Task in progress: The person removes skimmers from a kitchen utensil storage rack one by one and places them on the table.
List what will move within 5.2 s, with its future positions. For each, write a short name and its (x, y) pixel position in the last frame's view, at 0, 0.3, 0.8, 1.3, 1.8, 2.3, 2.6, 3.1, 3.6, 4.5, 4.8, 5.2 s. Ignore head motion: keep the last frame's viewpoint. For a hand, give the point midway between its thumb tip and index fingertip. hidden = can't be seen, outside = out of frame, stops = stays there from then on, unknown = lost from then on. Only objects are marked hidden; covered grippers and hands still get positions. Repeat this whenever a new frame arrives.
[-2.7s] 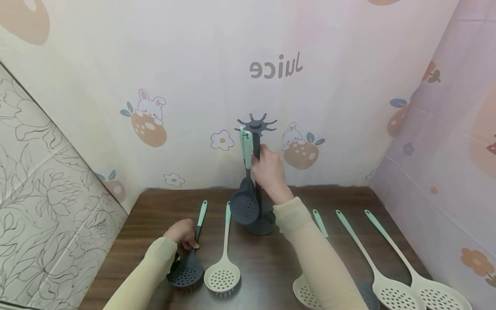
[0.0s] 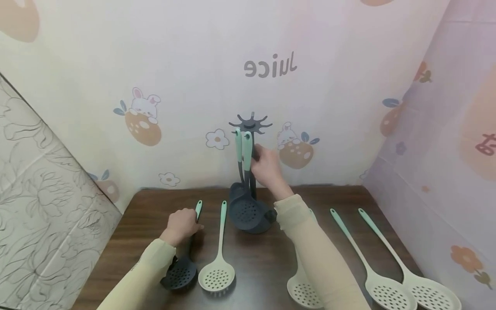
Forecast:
left hand: (206, 229) (227, 213) (243, 192) (252, 188) (256, 190) (256, 192) (255, 194) (256, 195) (258, 195) (257, 196) stops

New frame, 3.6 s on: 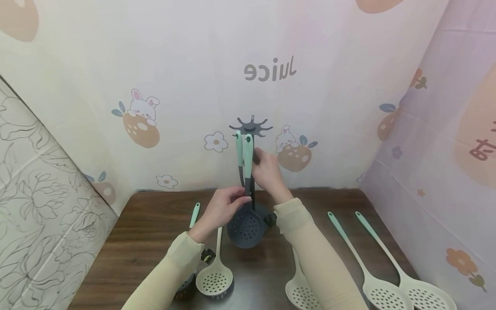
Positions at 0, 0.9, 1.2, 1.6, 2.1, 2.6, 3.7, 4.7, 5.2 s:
dark skimmer with mint handle: (248, 195) (246, 196) (246, 196) (243, 196) (241, 199) (239, 197) (215, 211) (175, 225) (160, 230)
left hand: (257, 198) (256, 199) (255, 199) (253, 199) (251, 202) (249, 201) (224, 213) (183, 223) (167, 228)

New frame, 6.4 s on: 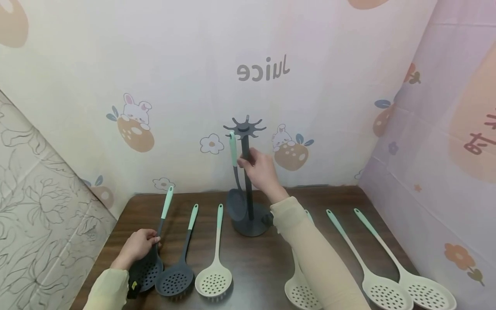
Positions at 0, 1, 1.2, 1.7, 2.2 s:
left hand: (163, 239) (167, 245) (165, 250) (162, 252) unknown

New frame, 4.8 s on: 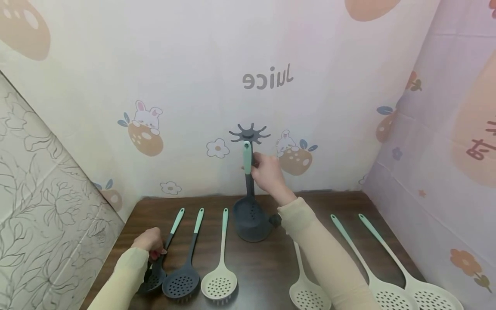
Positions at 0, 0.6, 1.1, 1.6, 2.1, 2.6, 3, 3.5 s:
left hand: (168, 254) (168, 253) (202, 221) (238, 195) (256, 190) (263, 193) (265, 196) unknown

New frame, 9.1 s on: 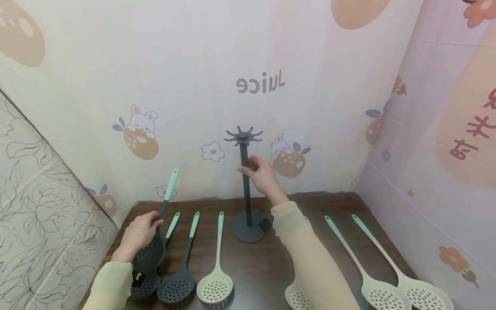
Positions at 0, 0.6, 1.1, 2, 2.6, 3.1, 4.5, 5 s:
dark skimmer with mint handle: (160, 223) (147, 231) (140, 234) (130, 233) (125, 242) (125, 245) hidden (126, 251)
left hand: (168, 223) (155, 230) (148, 233) (137, 233) (131, 242) (133, 248) unknown

